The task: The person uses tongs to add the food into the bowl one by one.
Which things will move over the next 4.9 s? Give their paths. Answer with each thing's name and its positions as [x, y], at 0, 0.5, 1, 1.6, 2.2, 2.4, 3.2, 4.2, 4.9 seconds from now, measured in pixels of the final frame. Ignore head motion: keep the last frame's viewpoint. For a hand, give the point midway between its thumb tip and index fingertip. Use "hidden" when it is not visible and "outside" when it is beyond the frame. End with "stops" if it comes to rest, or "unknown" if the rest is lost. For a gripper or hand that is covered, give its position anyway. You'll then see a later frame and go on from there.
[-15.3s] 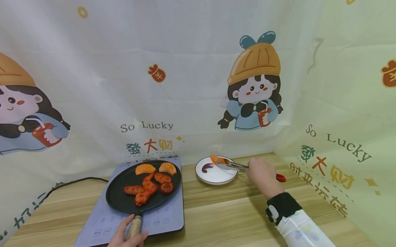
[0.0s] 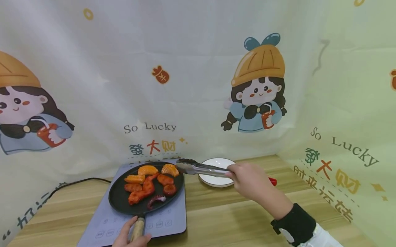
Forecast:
metal tongs with red handles: [225, 173] [226, 167] [232, 182] [234, 198] [231, 206] [231, 206] [231, 207] [232, 208] hidden
right hand: [220, 171] [221, 166] [225, 182] [228, 196] [223, 200] [223, 197] [223, 200] [223, 194] unknown

